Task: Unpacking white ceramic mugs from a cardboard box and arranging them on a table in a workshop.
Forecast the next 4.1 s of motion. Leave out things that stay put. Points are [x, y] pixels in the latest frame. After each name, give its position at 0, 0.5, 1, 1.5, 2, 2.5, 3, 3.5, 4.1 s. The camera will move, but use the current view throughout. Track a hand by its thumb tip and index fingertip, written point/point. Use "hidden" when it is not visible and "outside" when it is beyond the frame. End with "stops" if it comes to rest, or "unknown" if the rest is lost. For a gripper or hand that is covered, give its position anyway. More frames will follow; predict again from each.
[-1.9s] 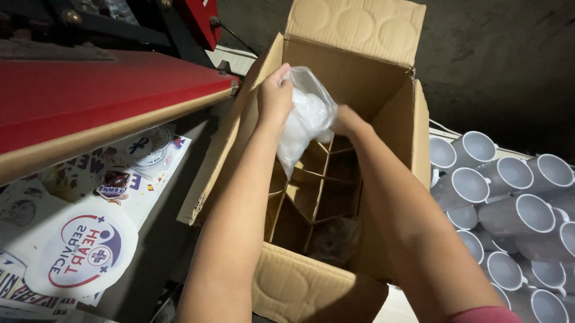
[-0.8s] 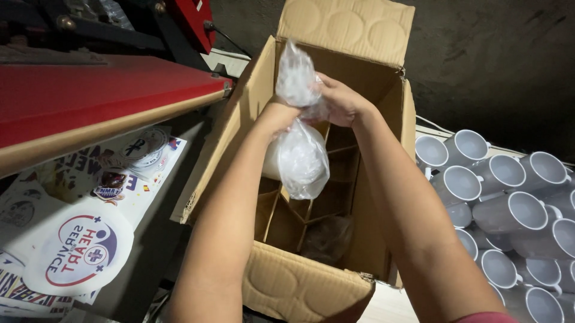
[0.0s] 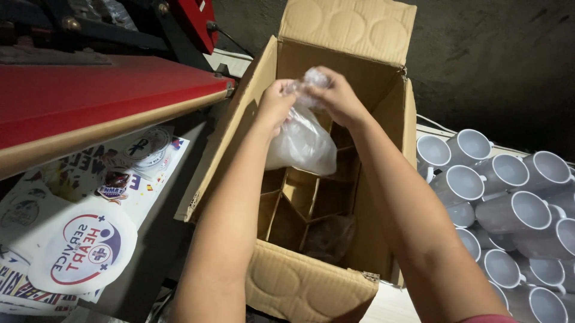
translucent plastic bag stuffed with wrappers: [301, 144] [295, 132] [295, 139] [318, 110] [298, 132] [291, 127] [303, 124] [303, 123] [308, 123]
crumpled clear plastic wrapper: [310, 87] [301, 98] [294, 114] hidden hidden hidden hidden hidden hidden
crumpled clear plastic wrapper: [330, 238] [330, 238] [330, 238] [330, 238] [330, 238] [330, 238] [330, 238] [330, 238] [326, 224]
left hand: [296, 93]/[296, 87] [286, 74]/[286, 65] [311, 91]/[312, 68] [297, 96]/[298, 98] [288, 86]/[293, 93] [279, 80]/[278, 84] [287, 78]/[285, 83] [288, 79]/[285, 86] [290, 79]/[290, 83]
right hand: [308, 83]/[305, 76] [304, 110]/[293, 98] [282, 104]/[278, 97] [301, 116]/[300, 108] [293, 130]/[291, 117] [295, 131]/[301, 126] [311, 178]/[317, 175] [324, 189]/[329, 185] [294, 183]/[299, 182]

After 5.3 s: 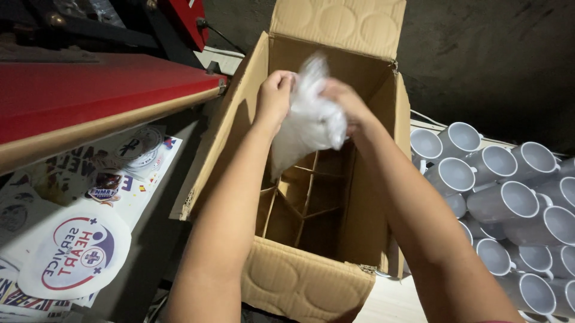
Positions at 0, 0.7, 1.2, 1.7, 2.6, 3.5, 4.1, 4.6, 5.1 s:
translucent plastic bag stuffed with wrappers: [296, 139] [327, 102] [332, 116] [312, 107] [301, 108] [289, 149] [290, 143] [290, 148] [295, 122]
crumpled clear plastic wrapper: hidden hidden hidden hidden hidden [283, 103] [291, 78] [310, 92] [336, 63]
left hand: [289, 78]/[297, 79] [307, 81]/[309, 81] [306, 80]/[312, 85] [287, 72]/[293, 74] [275, 67]/[277, 71] [269, 110]/[266, 115] [269, 96]/[269, 96] [295, 92]/[300, 86] [279, 93]/[295, 84]
right hand: [320, 92]/[315, 84] [308, 97]/[312, 76] [318, 119]/[312, 110] [297, 112]/[298, 94] [309, 64]/[315, 66] [280, 122]/[278, 111] [303, 45]/[308, 57] [300, 88]/[301, 84] [350, 55]/[342, 50]

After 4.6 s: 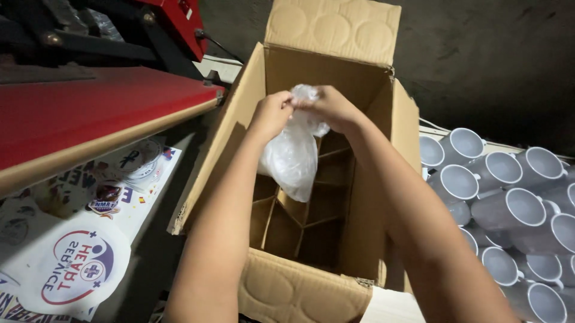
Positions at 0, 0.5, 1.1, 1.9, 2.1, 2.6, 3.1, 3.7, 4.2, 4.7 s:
translucent plastic bag stuffed with wrappers: [290, 159] [294, 133] [292, 143] [334, 114] [333, 104] [298, 107] [309, 123] [312, 115] [320, 144] [534, 165]
crumpled clear plastic wrapper: [308, 103] [333, 74] [309, 119] hidden hidden hidden hidden hidden hidden hidden
left hand: [293, 104]/[298, 98] [278, 106]/[293, 96] [295, 108]/[312, 84] [295, 103]/[314, 81] [286, 99]/[301, 79] [279, 91]/[282, 64] [300, 111]/[299, 89] [304, 103]/[303, 103] [327, 86]/[325, 102] [494, 154]/[489, 130]
right hand: [298, 100]/[299, 96] [347, 66]/[339, 61] [298, 117]/[291, 113] [301, 119]/[298, 111] [305, 117]/[297, 94] [314, 91]/[330, 70] [317, 81]/[311, 85] [321, 74]/[315, 70] [309, 118]/[314, 91] [526, 132]/[511, 134]

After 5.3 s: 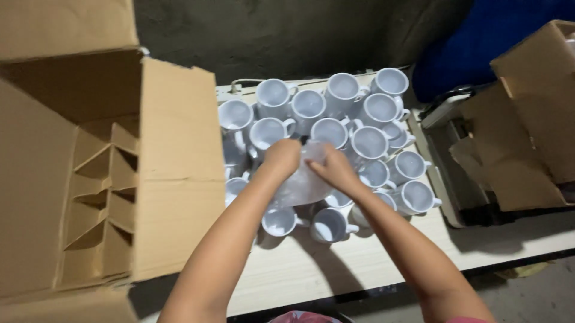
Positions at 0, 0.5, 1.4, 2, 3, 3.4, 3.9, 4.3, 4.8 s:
translucent plastic bag stuffed with wrappers: [301, 179] [321, 179] [335, 166] stops
left hand: [293, 154]/[294, 152] [354, 144]/[351, 130] [565, 109]/[495, 93] [558, 116]/[546, 76] outside [547, 47]/[547, 46] [543, 36]/[549, 41] outside [543, 69]/outside
right hand: [309, 160]/[315, 148] [379, 149]/[390, 122] [552, 147]/[569, 144] outside outside outside outside outside outside

